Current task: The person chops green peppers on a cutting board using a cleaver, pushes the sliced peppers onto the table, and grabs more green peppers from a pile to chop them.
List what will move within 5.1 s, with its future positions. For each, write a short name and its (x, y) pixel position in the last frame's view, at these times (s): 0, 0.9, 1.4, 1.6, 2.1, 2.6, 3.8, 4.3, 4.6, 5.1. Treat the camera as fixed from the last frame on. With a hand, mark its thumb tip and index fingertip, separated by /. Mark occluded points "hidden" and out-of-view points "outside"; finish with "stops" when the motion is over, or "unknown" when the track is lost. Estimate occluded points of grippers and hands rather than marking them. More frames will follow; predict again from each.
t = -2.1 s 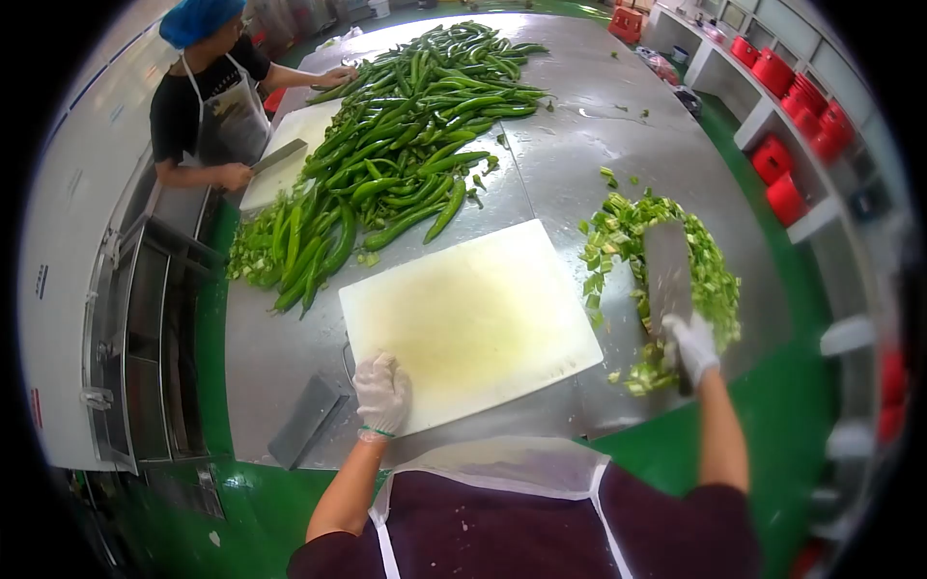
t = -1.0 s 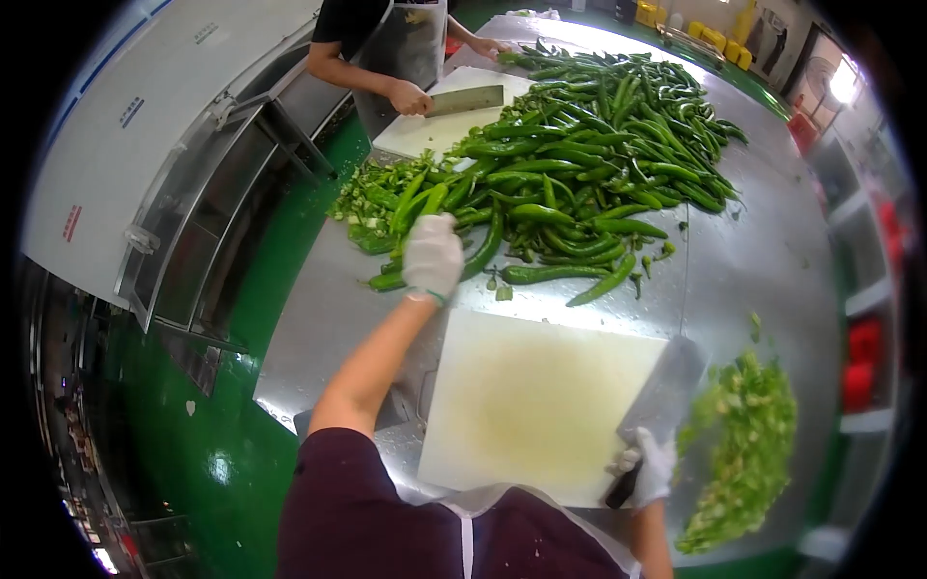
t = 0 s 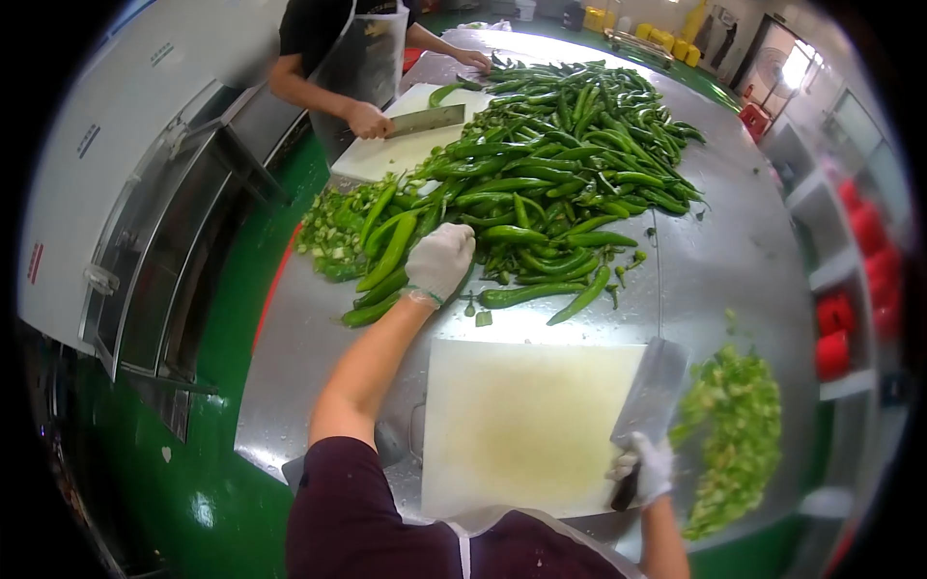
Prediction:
steel cleaver: (650, 398) (652, 392) (651, 398) (650, 401) (670, 428) (666, 433) (666, 425) (667, 426) (666, 428) (611, 448)
bunch of long green peppers: hidden (538, 168) (491, 79) (512, 277) (526, 433) (561, 474) (553, 455) (553, 451) (570, 453) (557, 450)
thick green pepper: hidden hidden hidden hidden (654, 479) (654, 479) (594, 382) (494, 309) stops
left hand: (472, 239)/(469, 236) (543, 188)/(559, 171) (513, 67)/(504, 50) (534, 231)/(543, 219) (472, 457)/(456, 437) (538, 478)/(555, 463) (600, 400)/(603, 377) (554, 426)/(566, 377) (551, 475)/(569, 432) (548, 472)/(542, 430)
right hand: (636, 436)/(646, 422) (636, 433)/(644, 413) (635, 438)/(650, 410) (632, 438)/(638, 420) (644, 459)/(652, 450) (643, 462)/(646, 452) (643, 458)/(648, 448) (644, 458)/(647, 452) (641, 464)/(647, 450) (619, 506)/(618, 494)

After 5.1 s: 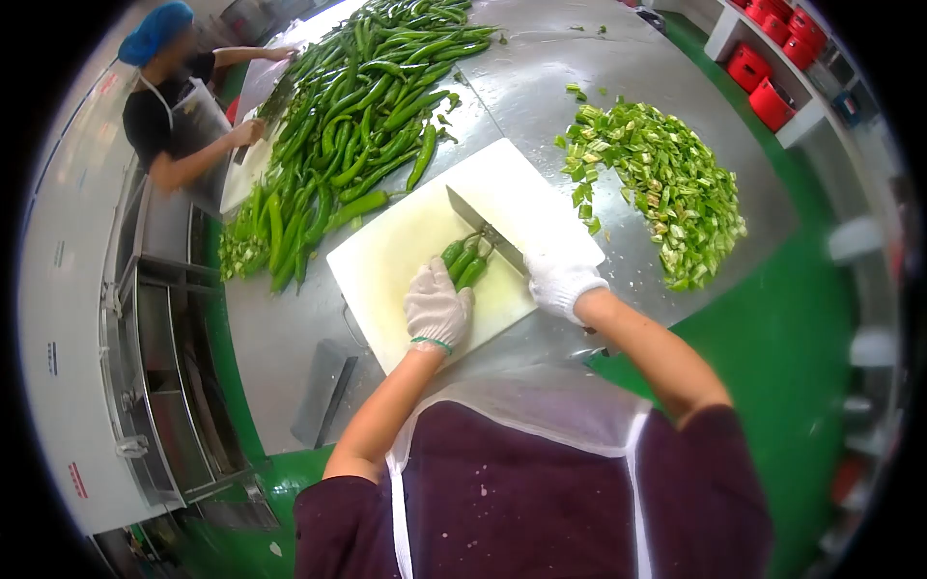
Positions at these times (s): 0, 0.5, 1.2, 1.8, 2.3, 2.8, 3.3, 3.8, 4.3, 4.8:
steel cleaver: (487, 230) (456, 242) (454, 246) (444, 259) (444, 257) (448, 124) (569, 244) (559, 244) (551, 233) (528, 240)
bunch of long green peppers: (459, 268) (440, 282) (441, 282) (441, 284) (440, 292) (443, 308) (502, 254) stops
left hand: (467, 291)/(431, 258) (452, 303)/(415, 272) (450, 302)/(418, 269) (449, 298)/(415, 269) (451, 307)/(418, 276) (451, 330)/(422, 290) (503, 273)/(484, 230) stops
right hand: (540, 277)/(536, 269) (519, 280)/(525, 271) (512, 286)/(518, 277) (505, 288)/(507, 278) (506, 271)/(506, 259) (485, 169)/(490, 168) (571, 284)/(578, 281) (555, 286)/(561, 284) (541, 272)/(549, 277) (529, 282)/(534, 282)

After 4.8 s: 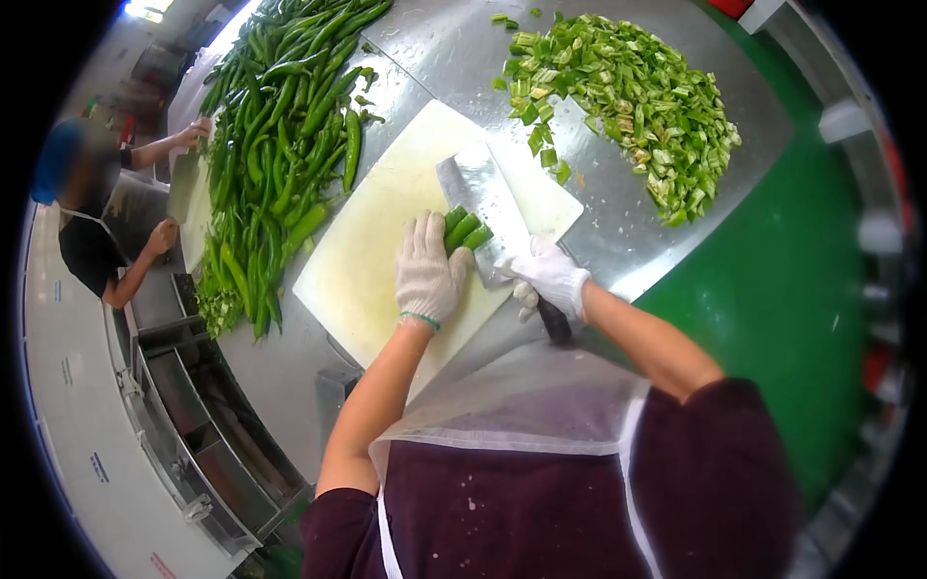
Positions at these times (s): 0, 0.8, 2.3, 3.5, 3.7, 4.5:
steel cleaver: (487, 214) (466, 251) (444, 220) (420, 257) (411, 244) (404, 256)
bunch of long green peppers: (459, 234) (447, 250) (435, 255) (440, 252) (440, 254) (434, 263)
left hand: (463, 252)/(434, 214) (446, 279)/(403, 245) (444, 283)/(399, 245) (442, 292)/(422, 266) (443, 294)/(420, 265) (433, 303)/(411, 277)
right hand: (499, 264)/(507, 258) (493, 296)/(507, 292) (522, 255)/(517, 245) (496, 268)/(496, 261) (486, 257)/(487, 252) (480, 267)/(482, 259)

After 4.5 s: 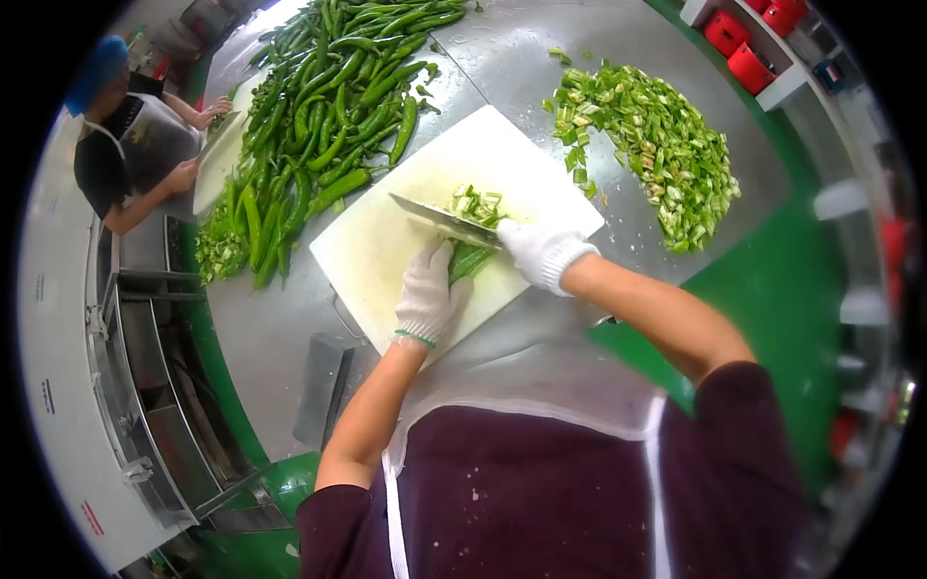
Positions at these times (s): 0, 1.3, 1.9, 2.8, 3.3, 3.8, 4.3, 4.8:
steel cleaver: (448, 223) (430, 251) (443, 267) (428, 278) (445, 275) (443, 297) (445, 261) (455, 262)
bunch of long green peppers: (471, 239) (458, 230) (460, 228) (460, 234) (452, 234) (452, 235) (454, 234) (445, 224)
left hand: (461, 277)/(447, 247) (443, 290)/(436, 270) (428, 275)/(423, 274) (442, 293)/(433, 293) (415, 294)/(410, 290) (422, 305)/(419, 306) (413, 295)/(409, 292) (429, 268)/(425, 272)
right hand: (518, 246)/(517, 242) (498, 263)/(501, 260) (517, 280)/(513, 273) (496, 283)/(497, 274) (520, 279)/(518, 273) (511, 290)/(510, 288) (522, 276)/(517, 269) (516, 280)/(524, 268)

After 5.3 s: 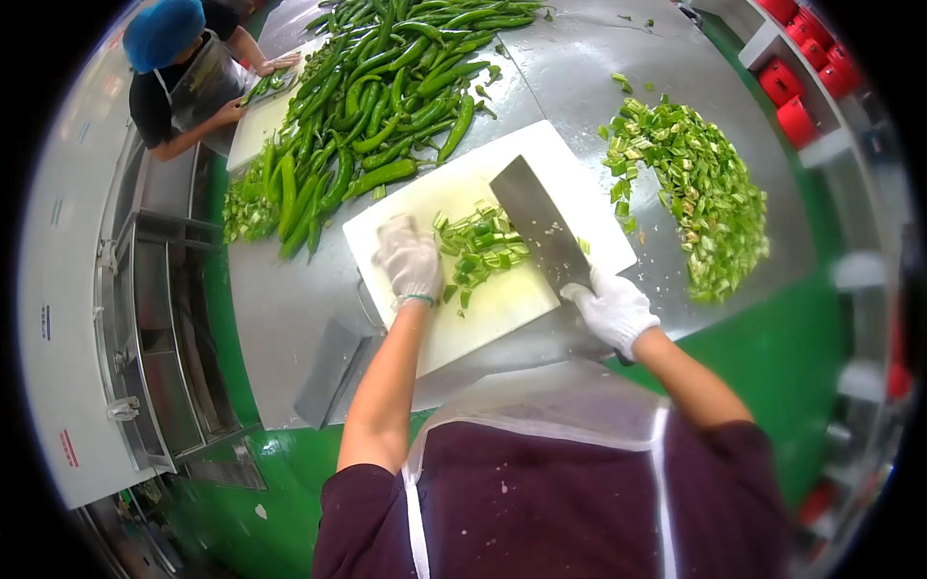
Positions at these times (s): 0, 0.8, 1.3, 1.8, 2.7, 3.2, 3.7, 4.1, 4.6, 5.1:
steel cleaver: (542, 229) (499, 221) (593, 203) (691, 213) (586, 222) (589, 228) (584, 221) stops
bunch of long green peppers: (479, 248) (552, 224) (677, 211) hidden hidden hidden hidden hidden hidden hidden
bunch of long green peppers: hidden hidden hidden hidden (442, 75) (428, 60) (351, 134) (445, 239) (464, 255) (482, 233)
left hand: (424, 233)/(411, 219) (417, 289)/(402, 273) (422, 289)/(410, 273) (422, 288)/(409, 273) (435, 80)/(436, 74) (427, 70)/(420, 66) (340, 119)/(336, 111) (448, 249)/(453, 248) (476, 282)/(480, 259) (481, 150)/(470, 130)
right hand: (570, 289)/(584, 282) (516, 272)/(529, 265) (627, 268)/(631, 252) (695, 264)/(696, 256) (588, 275)/(588, 270) (588, 281)/(587, 280) (586, 278)/(589, 263) stops

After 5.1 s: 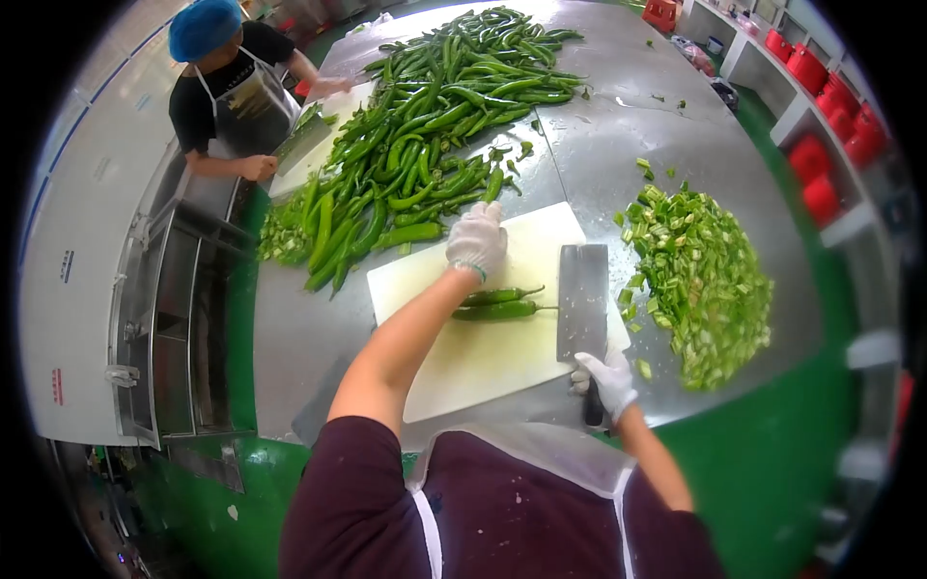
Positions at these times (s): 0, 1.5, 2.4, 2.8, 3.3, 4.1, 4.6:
steel cleaver: (582, 304) (552, 289) (529, 284) (512, 289) (507, 280) (499, 302) (476, 285)
bunch of long green peppers: (490, 304) (495, 317) (486, 340) (490, 337) (490, 332) stops
left hand: (499, 228)/(493, 207) (493, 346)/(470, 303) (470, 319)/(466, 303) (501, 354)/(468, 315) (501, 357)/(464, 311) (497, 350)/(467, 313) (497, 345)/(472, 316)
right hand: (579, 356)/(585, 341) (586, 350)/(597, 334) (555, 343)/(568, 332) (551, 340)/(560, 332) (542, 332)/(552, 325) (545, 349)/(553, 341) (527, 325)/(529, 321)

